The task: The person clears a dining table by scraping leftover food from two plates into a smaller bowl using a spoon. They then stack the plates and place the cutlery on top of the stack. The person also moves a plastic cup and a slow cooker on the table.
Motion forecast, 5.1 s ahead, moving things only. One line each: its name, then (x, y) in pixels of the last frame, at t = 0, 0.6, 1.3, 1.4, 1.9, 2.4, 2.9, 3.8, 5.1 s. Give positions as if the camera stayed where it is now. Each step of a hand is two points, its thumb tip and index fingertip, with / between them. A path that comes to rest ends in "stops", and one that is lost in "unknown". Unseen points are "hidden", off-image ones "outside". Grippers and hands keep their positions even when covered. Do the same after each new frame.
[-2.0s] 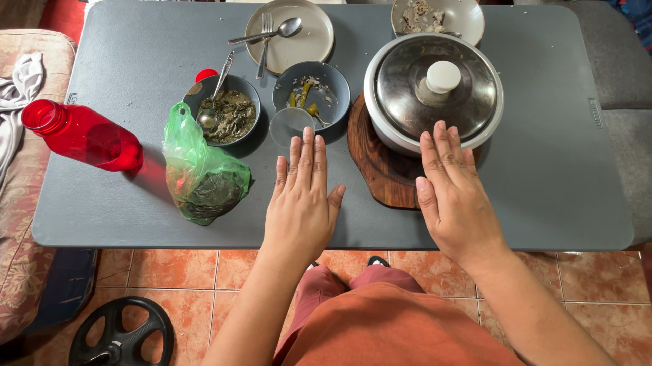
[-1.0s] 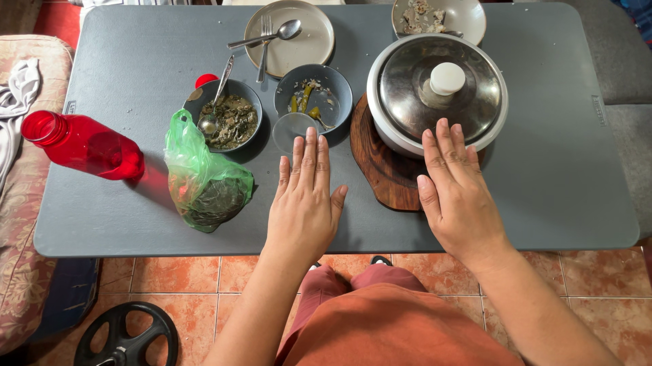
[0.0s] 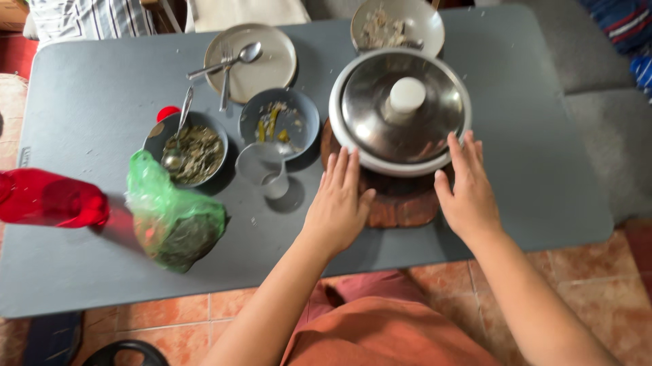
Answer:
white slow cooker pot: (398, 120) (412, 124) (455, 129) (467, 132) (482, 136) (478, 133) (484, 135) (473, 138) (515, 140)
steel lid with white knob: (403, 106) (403, 106) (403, 106) (403, 106) (482, 128) (559, 66) (491, 124) (541, 127) (541, 127)
wooden board: (387, 188) (387, 188) (387, 188) (387, 188) (387, 188) (387, 188) (387, 188) (463, 202) (490, 192)
left hand: (372, 191)/(353, 147) (373, 160)/(337, 141) (426, 169)/(395, 149) (440, 173)/(407, 152) (445, 171)/(421, 156) (426, 161)/(419, 155) (431, 159)/(422, 154) (400, 153)/(406, 146) (426, 197)/(445, 180)
right hand: (440, 172)/(453, 132) (461, 130)/(469, 106) (508, 134)/(513, 118) (523, 138)/(528, 123) (479, 145)/(489, 103) (570, 74)/(589, 37) (492, 129)/(496, 97) (514, 191)/(518, 184) (564, 172)/(565, 163)

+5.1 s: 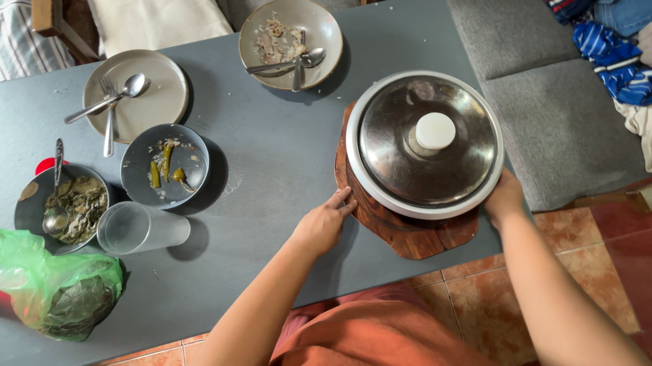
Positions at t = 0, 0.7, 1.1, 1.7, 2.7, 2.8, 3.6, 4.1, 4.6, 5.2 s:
wooden board: (402, 208) (384, 197) stops
clear plastic cup: (142, 229) (142, 229) (142, 229) (179, 225) (304, 151) (298, 154) (293, 154) stops
deep beige plate with rice scraps: (290, 44) (290, 44) (290, 44) (290, 44) (290, 44) (290, 44) (290, 44) (298, 45) (230, 48) (193, 221)
left hand: (334, 224)/(354, 202) (260, 226)/(261, 194) (122, 266)/(89, 218) (148, 261)/(146, 254) (268, 177)/(268, 138) (256, 167)/(253, 133) (257, 108)/(261, 73) (257, 113)/(258, 76) (176, 129)/(173, 102) (122, 252)/(133, 227)
right hand: (478, 175)/(480, 165) (328, 177)/(318, 149) (161, 245)/(132, 221) (160, 262)/(158, 245) (277, 176)/(282, 151) (266, 167)/(266, 144) (342, 73)/(355, 76) (336, 69)/(335, 65) (284, 70)/(285, 64) (268, 236)/(267, 230)

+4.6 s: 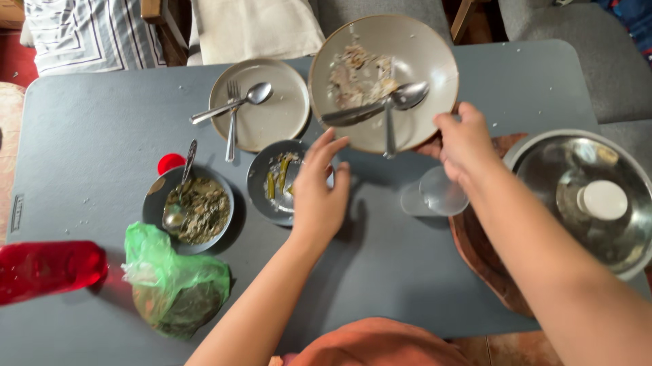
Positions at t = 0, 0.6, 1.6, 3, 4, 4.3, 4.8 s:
deep beige plate with rice scraps: (383, 84) (340, 251) (355, 269) (364, 263) stops
steel fork: (388, 120) (388, 120) (388, 120) (388, 120) (388, 120) (388, 120) (374, 272)
small blue bowl with green chilies: (285, 182) (285, 182) (285, 182) (274, 179) (245, 249) (247, 253) (252, 257)
left hand: (343, 167)/(343, 140) (271, 279)/(272, 251) (292, 287)/(282, 268) (238, 214)/(234, 198) (190, 280)/(193, 254) (193, 286)/(181, 257) (296, 304)/(293, 288)
right hand: (437, 115)/(433, 108) (401, 281)/(396, 272) (405, 293)/(433, 268) (309, 185)/(315, 172) (297, 255)/(294, 247) (358, 292)/(353, 281) (358, 309)/(366, 292)

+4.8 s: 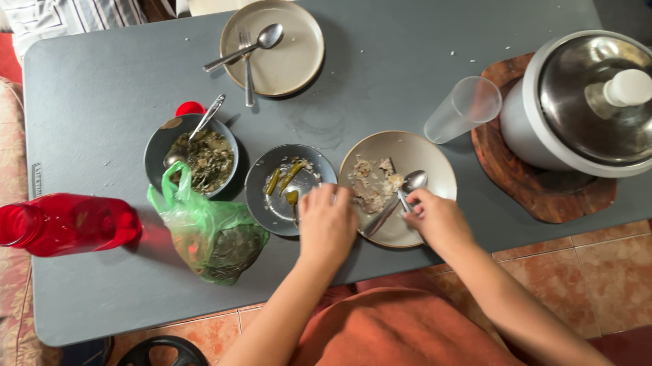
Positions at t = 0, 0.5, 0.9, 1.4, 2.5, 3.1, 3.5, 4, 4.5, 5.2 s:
steel spoon: (397, 200) (401, 197) (380, 204) (389, 195) (401, 188) (412, 182) (408, 182) (413, 182) (409, 186) (406, 189)
steel fork: (403, 199) (413, 195) (425, 177) (412, 189) (414, 202) (384, 186) (409, 191) (403, 196) (393, 202) (405, 200)
left hand: (352, 209)/(348, 196) (391, 221)/(382, 216) (366, 223)/(356, 215) (378, 222)/(368, 214) (401, 213)/(409, 222) (392, 200)/(400, 205) (388, 211)/(380, 216) (382, 213)/(373, 217) (376, 211)/(366, 220) (387, 213)/(374, 218)
right hand: (405, 215)/(409, 201) (427, 208)/(418, 200) (447, 199)/(441, 186) (432, 203)/(426, 188) (416, 203)/(403, 209) (428, 204)/(419, 215) (435, 201)/(428, 216) (444, 198)/(434, 213) (439, 200)/(430, 216) (439, 204)/(430, 220)

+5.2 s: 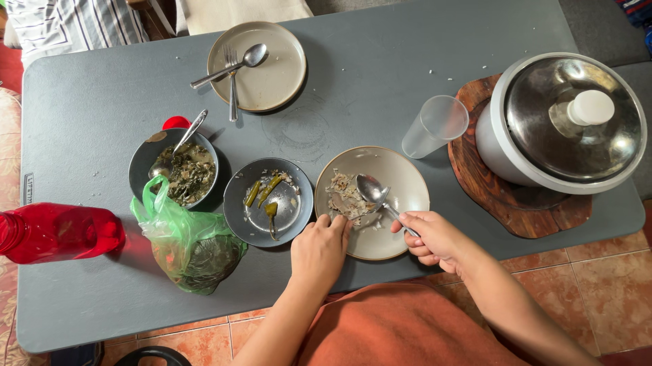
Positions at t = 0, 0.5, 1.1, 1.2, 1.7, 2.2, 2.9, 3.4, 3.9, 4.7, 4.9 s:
steel spoon: (382, 200) (389, 204) (387, 205) (386, 204) (383, 199) (389, 195) (387, 203) (397, 199) (397, 197) (383, 204) (388, 197)
steel fork: (367, 210) (347, 199) (339, 197) (332, 189) (369, 224) (342, 196) (342, 199) (345, 201) (354, 199) (349, 211) (349, 209)
left hand: (350, 223)/(338, 228) (328, 217)/(317, 222) (329, 212)/(318, 220) (316, 205)/(307, 213) (351, 232)/(343, 236) (325, 217)/(319, 220) (328, 215)/(322, 223) (328, 217)/(320, 228) (338, 219)/(332, 231) (330, 229)/(322, 222) (332, 226)/(322, 223)
right hand: (405, 215)/(397, 231) (411, 217)/(405, 233) (409, 217)/(403, 235) (410, 217)/(403, 235) (408, 217)/(395, 229) (414, 206)/(405, 218) (417, 216)/(416, 210) (422, 216)/(423, 210) (421, 213)/(418, 214) (415, 216)/(413, 210) (417, 213)/(414, 207)

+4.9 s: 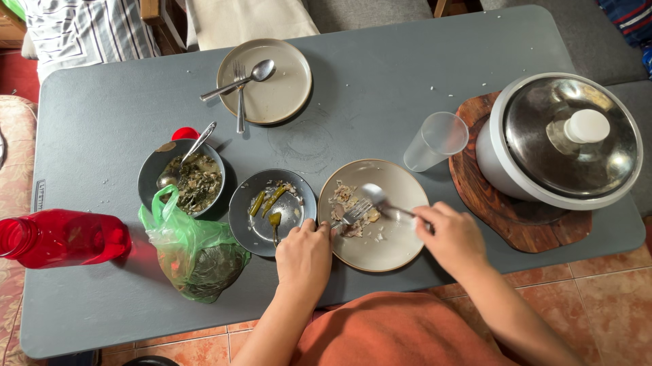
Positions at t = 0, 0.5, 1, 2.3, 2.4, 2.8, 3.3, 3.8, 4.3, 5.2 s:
deep beige plate with rice scraps: (374, 216) (374, 216) (374, 216) (374, 216) (374, 216) (374, 216) (374, 216) (372, 216) (375, 219) (341, 226)
steel spoon: (387, 205) (404, 190) (379, 153) (291, 82) (296, 87) (320, 115) (335, 123) (386, 175) (406, 179) (381, 153)
steel fork: (349, 217) (352, 205) (294, 138) (265, 106) (270, 110) (291, 138) (296, 133) (292, 137) stops
flat beige plate: (264, 81) (264, 81) (264, 81) (261, 79) (267, 84) (292, 119) stops
left hand: (332, 232)/(323, 230) (331, 224)/(323, 219) (292, 166)/(283, 147) (253, 128)/(249, 116) (257, 131)/(252, 122) (272, 152)/(270, 149) (273, 151)/(272, 139) (325, 183)/(324, 172) (319, 198)/(326, 174) (272, 220)/(280, 203)
right hand: (416, 221)/(413, 215) (425, 208)/(426, 203) (392, 177)/(390, 180) (300, 104)/(296, 106) (305, 109)/(299, 111) (331, 141)/(325, 142) (348, 147)/(343, 147) (404, 189)/(407, 164) (413, 193)/(415, 174) (379, 188)/(372, 172)

